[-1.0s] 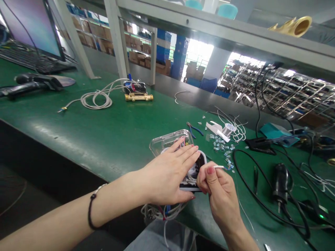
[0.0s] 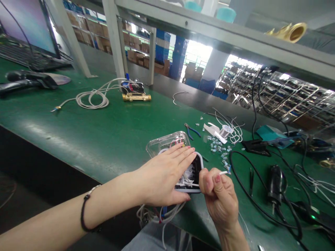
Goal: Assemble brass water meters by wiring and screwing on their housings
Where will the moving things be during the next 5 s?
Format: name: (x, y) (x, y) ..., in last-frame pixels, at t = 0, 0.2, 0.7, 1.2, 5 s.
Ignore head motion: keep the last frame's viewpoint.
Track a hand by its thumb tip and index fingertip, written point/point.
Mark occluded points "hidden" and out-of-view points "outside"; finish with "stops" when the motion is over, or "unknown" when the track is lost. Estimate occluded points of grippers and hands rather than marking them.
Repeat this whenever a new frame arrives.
brass water meter with black housing, clear lid and cables: (186, 176) (186, 177) (182, 163) (186, 188) (165, 176)
left hand: (189, 198)/(198, 156) (190, 198)/(198, 173) (184, 171)/(175, 171) (142, 173)/(151, 180) (159, 200)/(161, 227)
right hand: (214, 176)/(208, 194) (213, 170)/(204, 185) (208, 198)/(211, 184) (196, 199)/(192, 188) unknown

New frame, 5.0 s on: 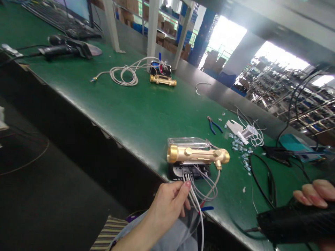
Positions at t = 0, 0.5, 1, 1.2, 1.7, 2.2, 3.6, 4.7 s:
black electric screwdriver: hidden hidden (261, 182) (256, 173) (250, 170) (254, 165) (269, 171) (325, 173)
left hand: (191, 182)/(189, 205) (193, 179)/(191, 200) (191, 180)/(192, 202) (191, 180)/(191, 202) (191, 180)/(190, 203) (187, 180)/(180, 190) (188, 184)/(191, 182) (190, 177)/(193, 175)

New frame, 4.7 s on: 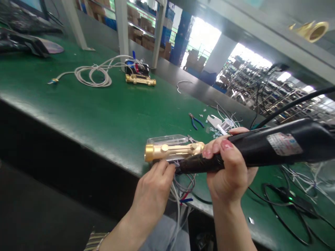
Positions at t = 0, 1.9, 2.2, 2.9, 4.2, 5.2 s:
black electric screwdriver: (254, 149) (270, 185) stops
black tweezers: hidden hidden hidden (260, 152) (182, 185) (168, 183)
right hand: (223, 141)/(234, 134) (255, 173)/(251, 172) (259, 181)/(261, 176) (259, 158)/(256, 160) (184, 190)/(176, 181) (169, 200)/(171, 182)

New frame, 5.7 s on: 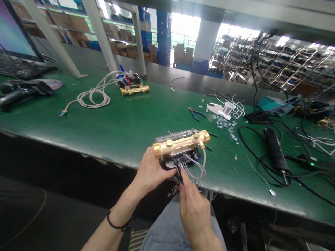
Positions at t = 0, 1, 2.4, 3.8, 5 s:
brass water meter with black housing, clear lid and cables: (181, 150) (181, 151) hidden (189, 146) (181, 150)
black tweezers: (180, 175) hidden hidden hidden (265, 143)
right hand: (186, 189)/(183, 172) (195, 196)/(185, 172) (193, 172)/(189, 170) (202, 181)/(190, 163) (264, 148)/(261, 149)

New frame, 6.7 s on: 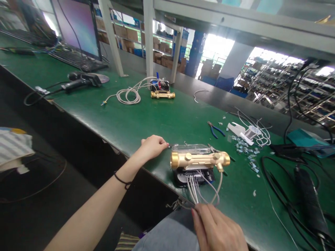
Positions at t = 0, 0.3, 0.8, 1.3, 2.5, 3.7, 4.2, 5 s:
brass water meter with black housing, clear lid and cables: (197, 167) (197, 166) (196, 165) (197, 166) (194, 163) (189, 159) (189, 158) (189, 161)
left hand: (168, 144)/(166, 148) (166, 143)/(163, 144) (177, 184)/(172, 147) (216, 161)/(198, 155) (171, 184)/(166, 157) (189, 183)/(179, 145) stops

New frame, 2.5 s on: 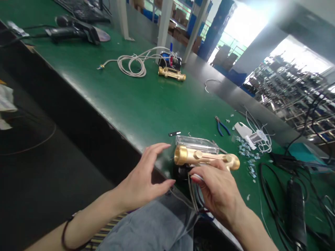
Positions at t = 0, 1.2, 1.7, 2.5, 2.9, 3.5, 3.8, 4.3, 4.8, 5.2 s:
brass water meter with black housing, clear lid and cables: (203, 164) (199, 158) (199, 157) (198, 161) (200, 162) (202, 163) (211, 151) (242, 170) (229, 171) (233, 174)
left hand: (170, 178)/(170, 148) (189, 180)/(186, 137) (189, 180)/(186, 137) (187, 180)/(185, 138) (177, 179)/(171, 147) (180, 175)/(176, 171) (197, 164)/(192, 164) (254, 162)/(248, 165) (250, 169)/(232, 160) (248, 173)/(229, 164)
right hand: (195, 175)/(191, 178) (209, 170)/(204, 184) (211, 169)/(207, 184) (204, 175)/(198, 190) (205, 175)/(193, 182) (209, 167)/(200, 175) (236, 163)/(222, 170) (285, 189)/(260, 188) (268, 192)/(252, 196) (255, 197)/(240, 202)

